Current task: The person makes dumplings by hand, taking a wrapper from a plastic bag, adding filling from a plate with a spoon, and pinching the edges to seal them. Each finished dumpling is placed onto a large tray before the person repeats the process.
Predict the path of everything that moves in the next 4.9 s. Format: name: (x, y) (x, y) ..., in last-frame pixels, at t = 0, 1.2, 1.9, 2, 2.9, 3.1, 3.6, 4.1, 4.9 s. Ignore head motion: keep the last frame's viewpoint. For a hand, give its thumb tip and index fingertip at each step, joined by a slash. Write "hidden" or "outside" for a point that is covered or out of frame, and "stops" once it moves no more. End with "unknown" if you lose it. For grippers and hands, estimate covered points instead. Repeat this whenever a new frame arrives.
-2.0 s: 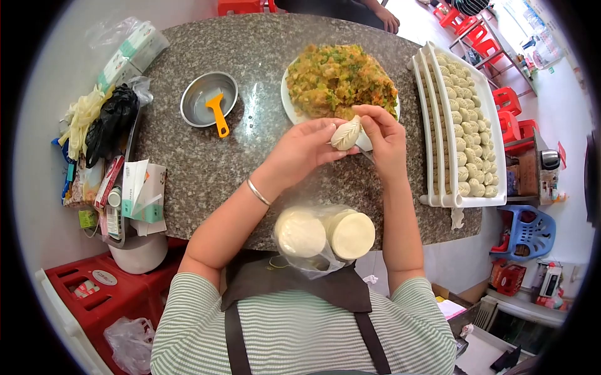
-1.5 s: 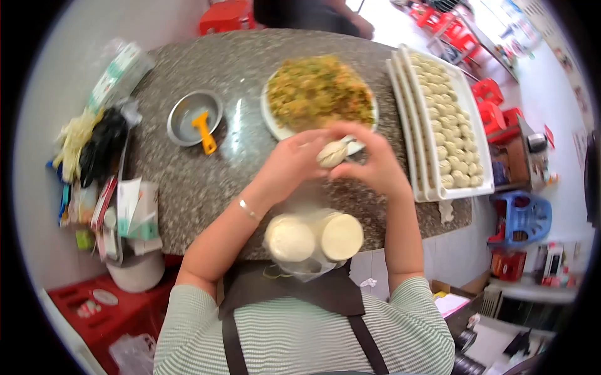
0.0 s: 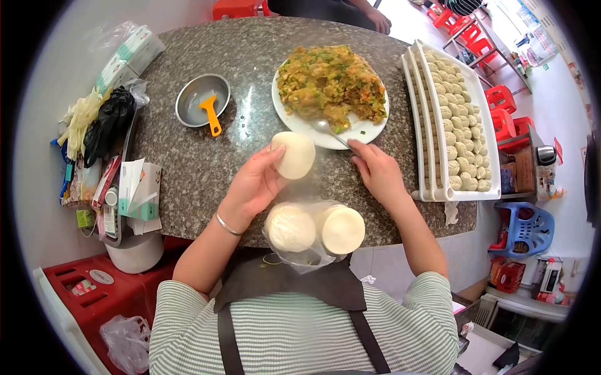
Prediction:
metal spoon: (336, 137) (328, 148) (337, 144) (329, 161) (341, 139) (341, 141) (340, 150) stops
dumpling wrapper: (293, 155) (306, 150) (304, 152) (304, 152) (299, 133) (328, 119) (324, 117) (320, 115) (317, 118)
left hand: (279, 147)/(293, 140) (288, 134)/(309, 131) (285, 135)/(305, 133) (283, 136)/(304, 134) (302, 142)/(303, 123) (325, 129)/(322, 108) (316, 130)/(317, 113) (311, 127)/(313, 114) (316, 128)/(314, 117)
right hand: (355, 159)/(351, 140) (351, 169)/(343, 155) (360, 170)/(355, 154) (351, 183)/(343, 168) (360, 150)/(357, 138) (345, 132)/(344, 122) (337, 116)/(334, 112) (333, 122)/(329, 116) (333, 120)/(332, 118)

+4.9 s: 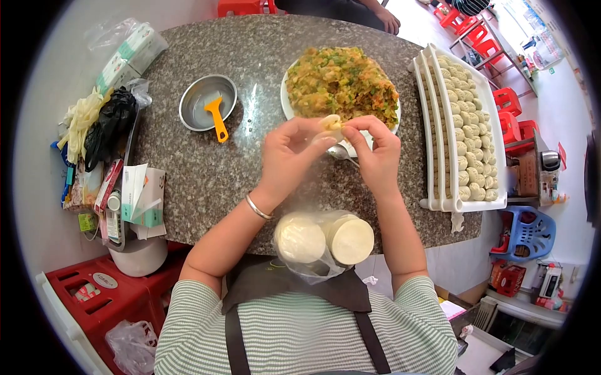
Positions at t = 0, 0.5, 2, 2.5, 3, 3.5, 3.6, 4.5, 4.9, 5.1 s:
dumpling wrapper: (331, 128) (329, 132) (333, 144) (336, 146) (342, 150) (343, 151) (343, 153) (339, 153) (333, 144) (334, 146)
left hand: (329, 138)/(327, 127) (327, 140)/(326, 128) (329, 143)/(328, 132) (331, 146)/(330, 139) (332, 147)/(336, 141) (332, 148)/(335, 139) (334, 148)/(337, 141) (331, 144)/(334, 138) (326, 141)/(325, 136) (325, 139)/(329, 133)
right hand: (347, 131)/(346, 128) (345, 135)/(346, 131) (344, 140)/(345, 136) (345, 141)/(347, 137) (345, 139)/(347, 138) (346, 140)/(349, 139) (345, 141)/(348, 138) (346, 139)/(346, 137) (338, 143)/(341, 140) (342, 141)/(347, 143)

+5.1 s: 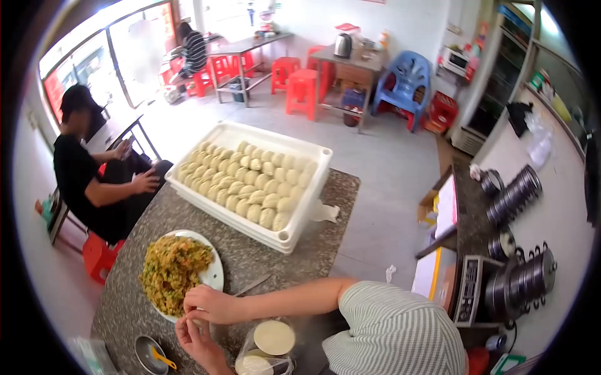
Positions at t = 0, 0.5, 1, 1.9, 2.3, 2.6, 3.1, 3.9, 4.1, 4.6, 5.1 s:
metal spoon: (246, 289) (246, 289) (246, 289) (246, 289) (246, 289) (246, 289) (246, 289) (214, 295) (227, 309) (218, 299) (229, 308)
dumpling wrapper: (194, 319) (197, 321) (191, 284) hidden hidden hidden hidden hidden hidden hidden hidden
dumpling wrapper: hidden hidden hidden hidden (260, 342) (262, 345) (253, 358) (206, 335) (200, 337) stops
left hand: (188, 321)/(188, 314) (187, 325)/(188, 310) (187, 328)/(195, 309) (212, 325)/(206, 310) (244, 345)/(237, 335) (257, 352)/(247, 344) (263, 363)/(257, 359) (195, 336)/(200, 322) (185, 335)/(189, 319) stops
right hand: (189, 316)/(194, 311) (195, 310)/(191, 306) (203, 295)/(186, 282) (233, 132)/(228, 129) (238, 284)/(227, 282) (260, 329)/(254, 326) (252, 309)/(242, 298) (228, 305)/(218, 301) (238, 316)/(226, 316) stops

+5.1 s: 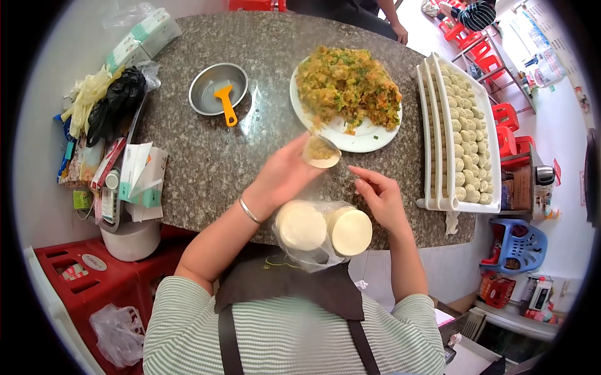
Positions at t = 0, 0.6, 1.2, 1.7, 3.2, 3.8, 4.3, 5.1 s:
metal spoon: (342, 163) (330, 153) hidden hidden hidden hidden hidden hidden
dumpling wrapper: (321, 152) (303, 147) (348, 115) (345, 114) (340, 129) (342, 132) (344, 136) (349, 135)
left hand: (306, 133)/(328, 129) (291, 129)/(310, 128) (347, 122)/(346, 106) (336, 127)/(340, 112) (335, 129)/(337, 117) (336, 131)/(338, 120) stops
right hand: (358, 183)/(351, 169) (352, 174)/(343, 158) (364, 131)/(364, 121) (354, 118)/(351, 115) (351, 130)/(352, 126) (350, 131)/(351, 128) (350, 131)/(351, 127) (353, 129)/(354, 124)

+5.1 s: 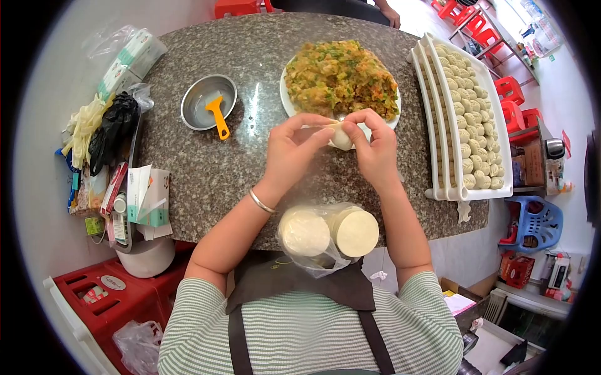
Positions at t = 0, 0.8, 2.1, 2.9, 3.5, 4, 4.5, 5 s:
metal spoon: hidden hidden (375, 150) (375, 150) (375, 150) (375, 150) (358, 134) (343, 135)
dumpling wrapper: (341, 136) (341, 140) (331, 140) (342, 146) (489, 83) hidden hidden hidden
dumpling wrapper: hidden hidden hidden (354, 236) (368, 241) (372, 248) (305, 163) (286, 156)
left hand: (329, 133)/(330, 124) (328, 135)/(331, 128) (325, 129)/(330, 122) (330, 132)/(346, 125) (358, 233)/(366, 220) (359, 244)/(365, 234) (285, 154)/(302, 144) (271, 150)/(285, 143)
right hand: (346, 127)/(347, 123) (346, 128)/(346, 126) (340, 127)/(342, 126) (340, 158)/(343, 123) (486, 82)/(491, 79) (486, 79)/(484, 73) (370, 165)/(370, 143) (362, 152)/(356, 138)

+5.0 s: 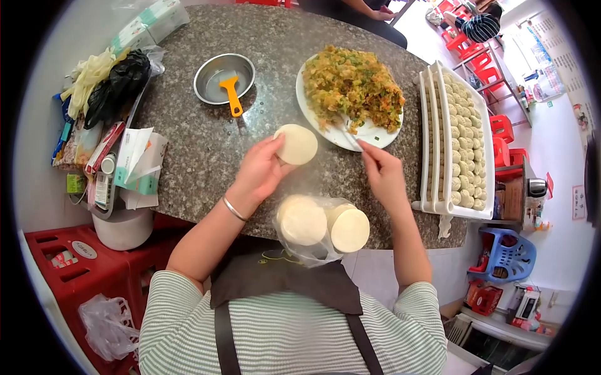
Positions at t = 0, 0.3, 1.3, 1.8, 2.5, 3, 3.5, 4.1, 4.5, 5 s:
metal spoon: (351, 135) (347, 136) (343, 152) (355, 138) hidden hidden hidden hidden hidden hidden
dumpling wrapper: (296, 144) (313, 138) (308, 130) (305, 127) (350, 117) (344, 117) (343, 123) (345, 128) stops
left hand: (282, 136)/(294, 133) (302, 127)/(315, 126) (295, 111)/(315, 115) (306, 123)/(312, 117) (341, 129)/(342, 114) (335, 126)/(339, 117) (337, 129)/(338, 114) (335, 132)/(337, 118) (339, 135)/(342, 124) (337, 134)/(339, 126)
right hand: (365, 155)/(361, 141) (361, 159)/(358, 145) (362, 179)/(355, 163) (371, 159)/(369, 146) (362, 124)/(357, 119) (355, 122)/(356, 116) (351, 129)/(352, 124) stops

